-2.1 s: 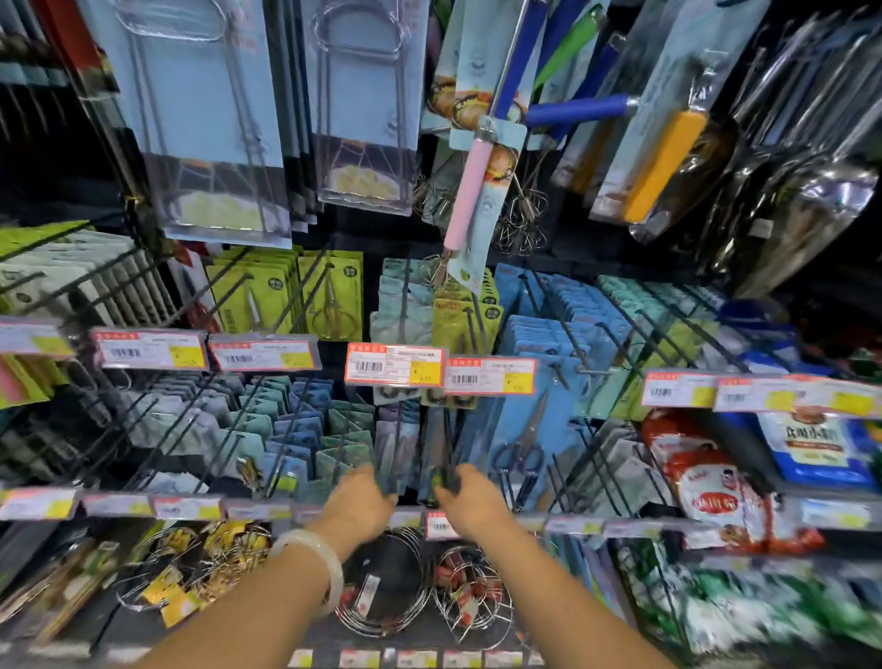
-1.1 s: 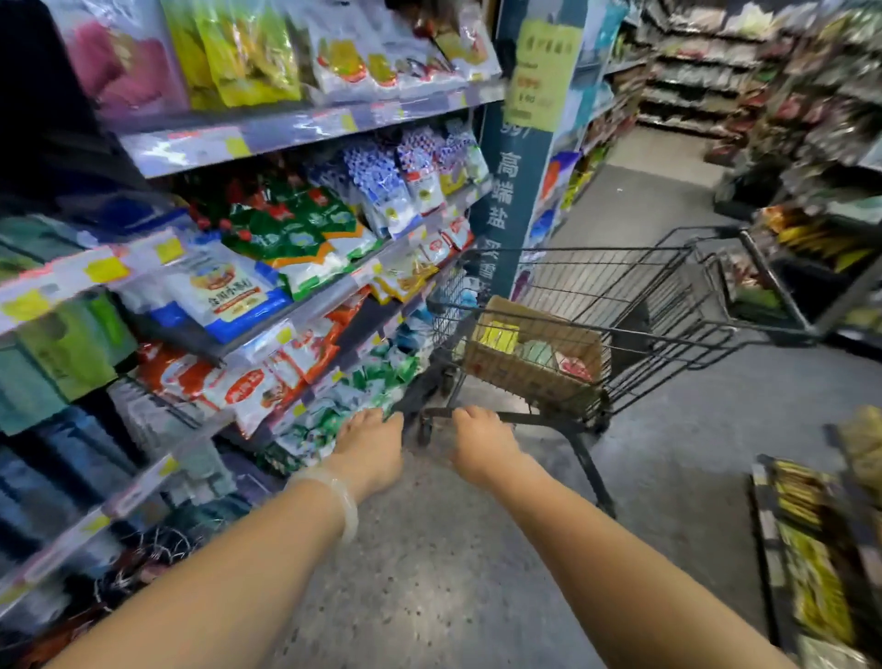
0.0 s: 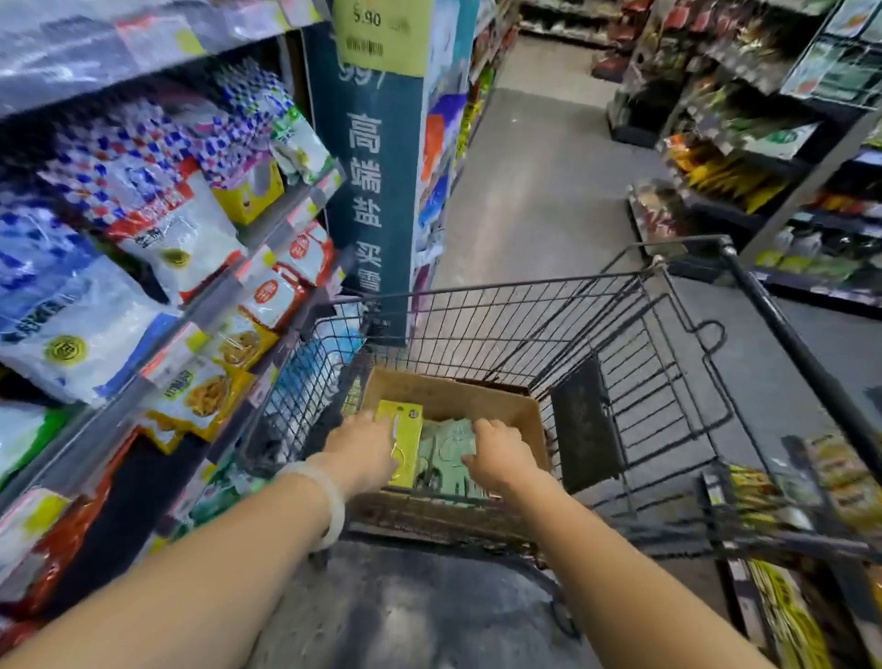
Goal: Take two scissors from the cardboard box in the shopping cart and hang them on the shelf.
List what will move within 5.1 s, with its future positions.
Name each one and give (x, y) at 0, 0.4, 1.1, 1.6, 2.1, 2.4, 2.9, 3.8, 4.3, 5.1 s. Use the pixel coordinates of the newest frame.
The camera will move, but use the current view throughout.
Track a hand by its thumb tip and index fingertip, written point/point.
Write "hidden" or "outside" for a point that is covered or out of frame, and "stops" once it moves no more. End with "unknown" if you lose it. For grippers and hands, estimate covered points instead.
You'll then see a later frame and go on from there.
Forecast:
black scissors on green card: (452, 459) (452, 459) (448, 451) (406, 424) (401, 424) (397, 409) (310, 379) hidden hidden hidden
black scissors on green card: hidden hidden hidden (445, 448) (445, 464) (460, 452) (370, 352) hidden hidden hidden
left hand: (399, 458)/(385, 421) (408, 434)/(394, 418) (419, 439)/(405, 439) (405, 428)/(386, 430) (400, 427)/(386, 428) (395, 415)/(373, 415) (309, 391)/(289, 394) unknown
right hand: (463, 450)/(475, 427) (451, 453)/(454, 445) (457, 459)/(461, 456) (446, 439)/(450, 442) (454, 470)/(458, 470) (471, 456)/(471, 450) (394, 367)/(386, 359) unknown

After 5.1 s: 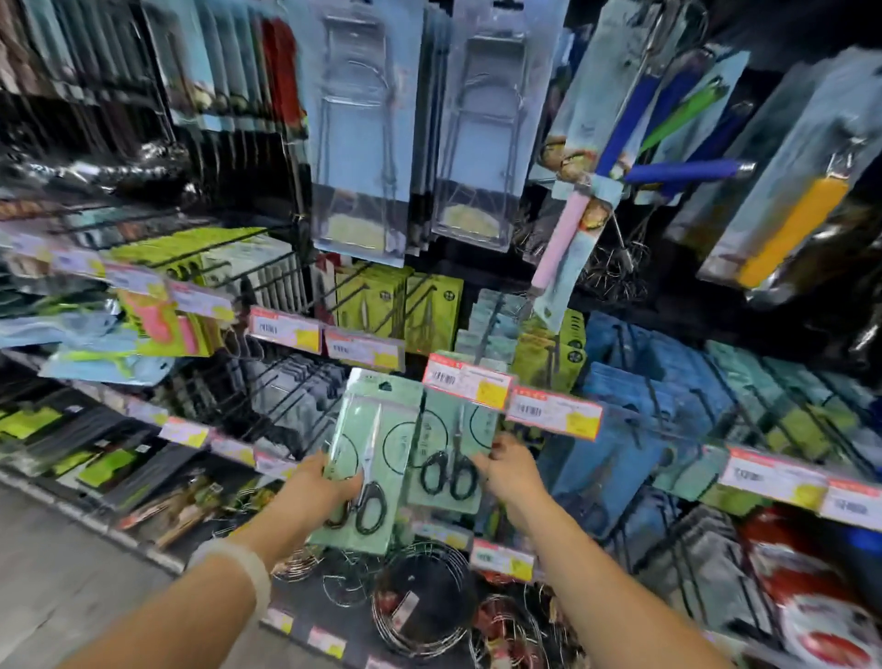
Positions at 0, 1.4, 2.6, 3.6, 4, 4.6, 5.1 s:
black scissors on green card: (369, 459) (463, 445) (468, 389) stops
left hand: (367, 475)/(356, 482) (441, 449)/(439, 443) (506, 549)/(495, 496) outside unknown
right hand: (473, 453)/(473, 441) (484, 448)/(485, 445) (544, 565)/(564, 549) unknown

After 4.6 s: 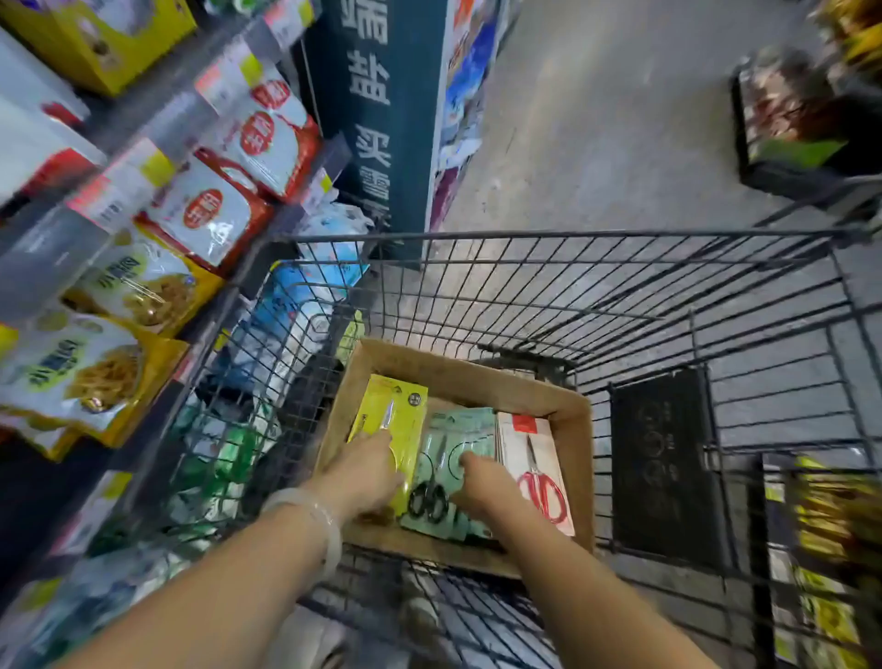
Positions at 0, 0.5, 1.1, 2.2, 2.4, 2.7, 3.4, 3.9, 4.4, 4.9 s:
black scissors on green card: (444, 472) (444, 472) (411, 445) (328, 402) (187, 452) outside hidden hidden hidden hidden
black scissors on green card: hidden hidden (464, 459) (400, 376) (275, 409) outside hidden hidden hidden hidden
left hand: (405, 469)/(390, 428) (422, 459)/(406, 441) (413, 444)/(392, 428) (321, 414)/(293, 411) (171, 481)/(146, 480) outside unknown
right hand: (464, 488)/(464, 465) (462, 473)/(478, 450) (471, 438)/(481, 443) (422, 392)/(421, 386) (312, 417)/(310, 414) outside unknown

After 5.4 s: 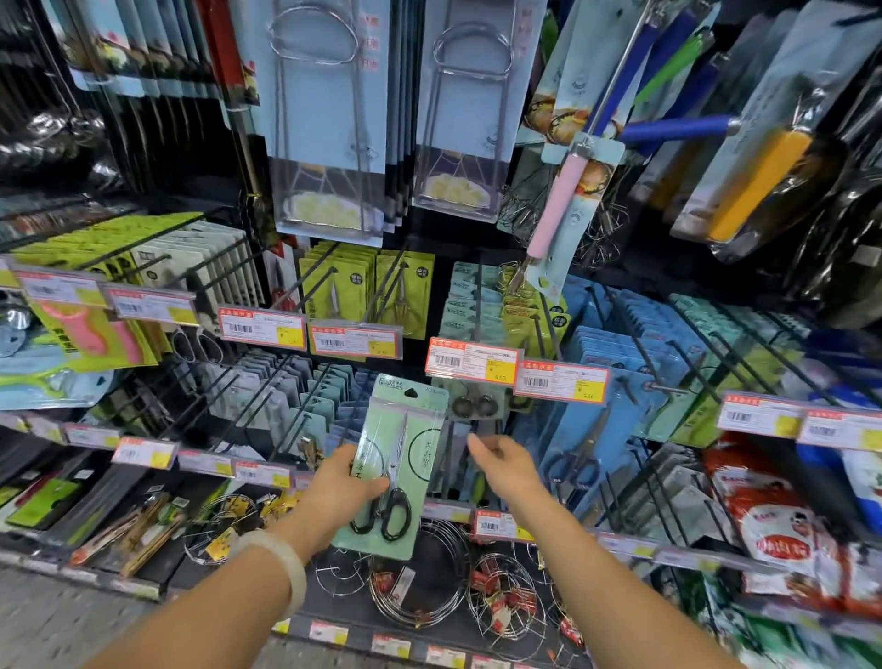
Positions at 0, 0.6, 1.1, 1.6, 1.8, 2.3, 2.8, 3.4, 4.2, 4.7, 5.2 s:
black scissors on green card: (393, 466) (453, 425) (454, 432) (460, 377) stops
left hand: (385, 483)/(379, 462) (432, 423)/(435, 415) (436, 426)/(437, 418) (450, 478)/(416, 452) (511, 525)/(499, 472) outside outside outside outside outside outside
right hand: (468, 434)/(472, 441) (480, 427)/(487, 411) (482, 433)/(483, 419) (485, 460)/(509, 438) (547, 537)/(556, 504) outside outside outside outside outside outside

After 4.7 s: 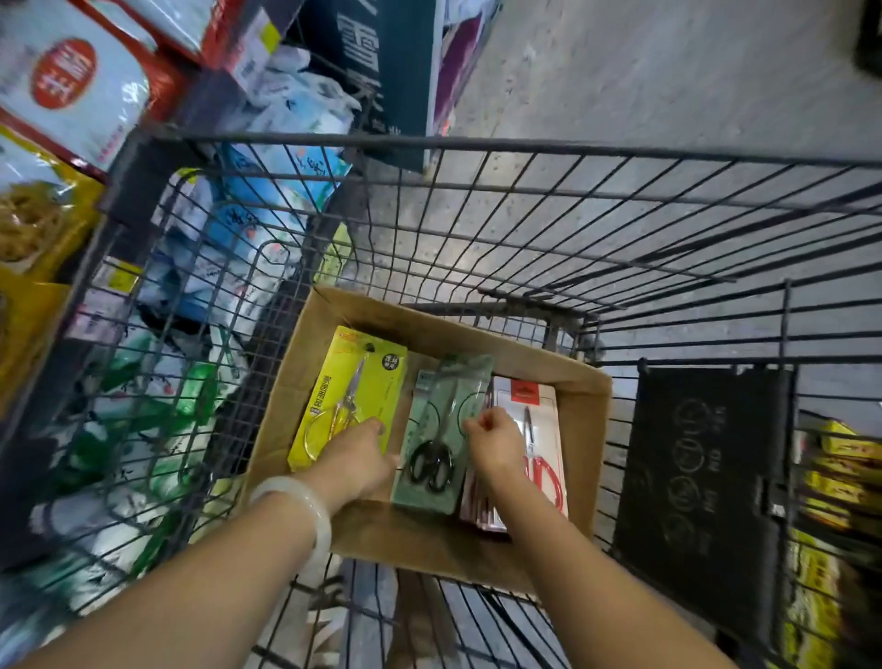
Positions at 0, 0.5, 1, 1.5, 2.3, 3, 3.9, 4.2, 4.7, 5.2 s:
black scissors on green card: (444, 433) (358, 402) (344, 412) (337, 402) hidden hidden hidden hidden hidden hidden
black scissors on green card: hidden (434, 440) (416, 440) (444, 421) hidden hidden hidden hidden hidden hidden
left hand: (401, 449)/(380, 418) (345, 412)/(330, 404) (334, 418)/(322, 416) (308, 423)/(312, 406) unknown
right hand: (467, 419)/(468, 426) (438, 437)/(459, 430) (386, 453)/(433, 453) (449, 428)/(451, 418) unknown

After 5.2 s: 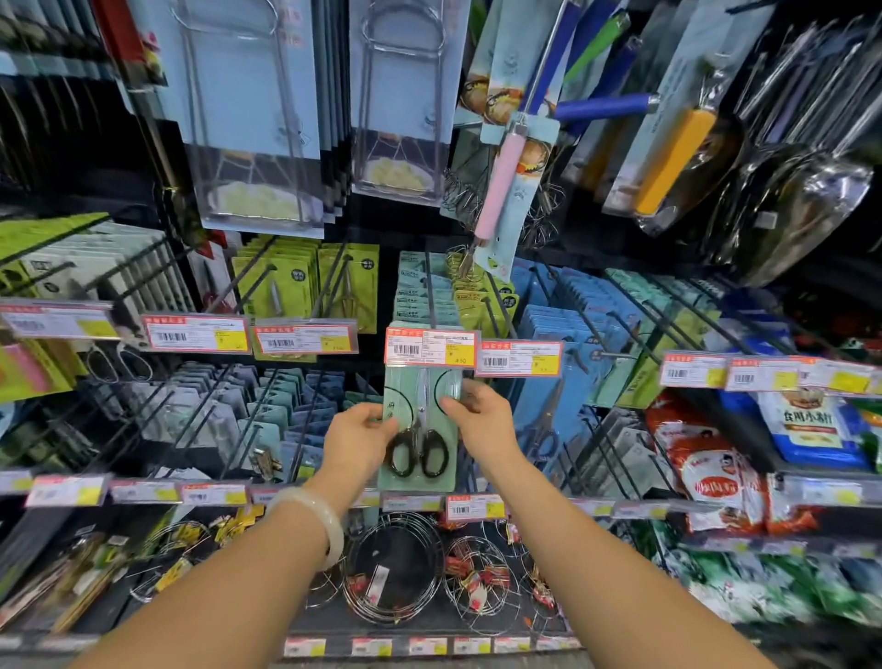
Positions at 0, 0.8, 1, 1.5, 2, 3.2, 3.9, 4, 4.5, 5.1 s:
black scissors on green card: (420, 414) (423, 377) (423, 377) hidden hidden hidden hidden hidden hidden hidden
left hand: (394, 416)/(392, 411) (512, 515)/(498, 462) (631, 543)/(618, 492) outside outside outside outside outside outside outside
right hand: (442, 398)/(449, 384) (531, 532)/(549, 495) (675, 578)/(692, 542) outside outside outside outside outside outside outside

